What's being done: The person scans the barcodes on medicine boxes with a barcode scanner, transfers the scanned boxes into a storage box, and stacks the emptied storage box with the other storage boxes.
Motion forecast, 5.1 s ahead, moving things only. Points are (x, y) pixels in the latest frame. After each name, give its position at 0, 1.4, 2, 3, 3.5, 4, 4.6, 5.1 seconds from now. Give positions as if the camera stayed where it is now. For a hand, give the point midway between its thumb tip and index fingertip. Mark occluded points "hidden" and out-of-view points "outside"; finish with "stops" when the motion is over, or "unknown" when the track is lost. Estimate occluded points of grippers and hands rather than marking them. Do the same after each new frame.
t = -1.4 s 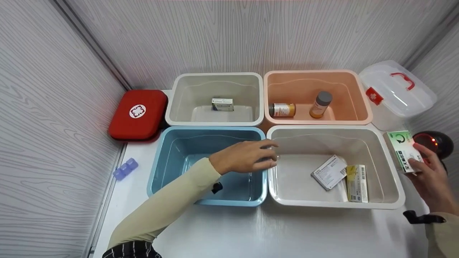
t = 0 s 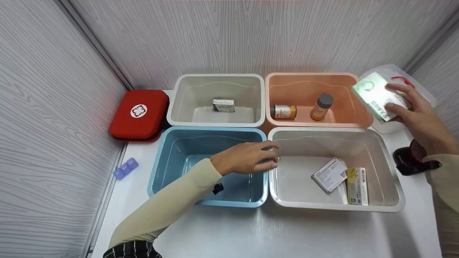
green and white medicine box: (379, 97) (243, 115) stops
white medicine box with red stripe: (331, 175) (331, 175) (331, 175) hidden (318, 152) (326, 141) (335, 129) (347, 126)
right hand: (381, 94) (254, 94) (295, 144) unknown

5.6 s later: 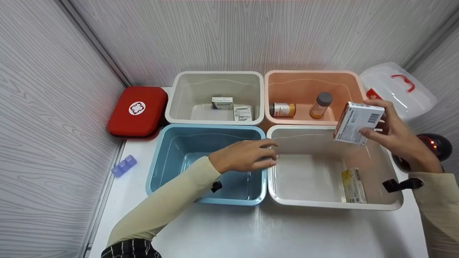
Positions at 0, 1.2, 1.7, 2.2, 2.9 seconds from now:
white medicine box with red stripe: (359, 123) (405, 146) (403, 151) (378, 125) (336, 81)
right hand: (360, 112) (406, 142) (403, 147) unknown

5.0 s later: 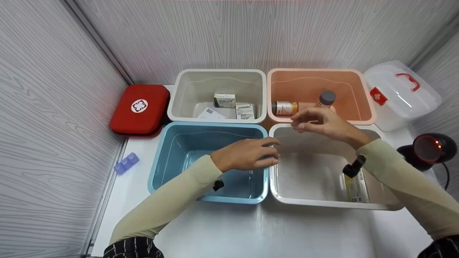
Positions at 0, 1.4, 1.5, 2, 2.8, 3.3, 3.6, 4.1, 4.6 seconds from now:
yellow and white medicine box: (356, 187) (351, 186) (350, 185) (328, 169) (329, 131) (371, 112) (405, 112) (416, 128) (405, 142)
right hand: (292, 121) (337, 169) (337, 170) (322, 156) (336, 122) (372, 107) (404, 105) (419, 121) (409, 137)

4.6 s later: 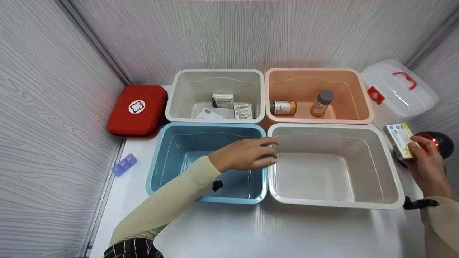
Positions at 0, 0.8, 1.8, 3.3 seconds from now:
yellow and white medicine box: (402, 141) (400, 144) (405, 155) (314, 78)
right hand: (406, 136) (404, 140) (408, 151) (319, 74)

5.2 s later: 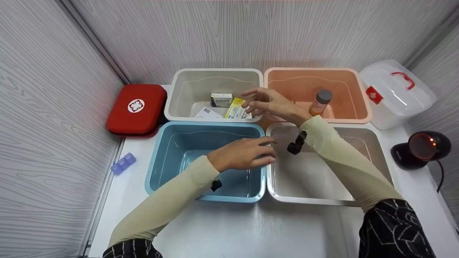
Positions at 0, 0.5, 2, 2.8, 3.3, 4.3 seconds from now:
white plastic storage box: (332, 164) (332, 164) (332, 164) (332, 164) (332, 165) (346, 146)

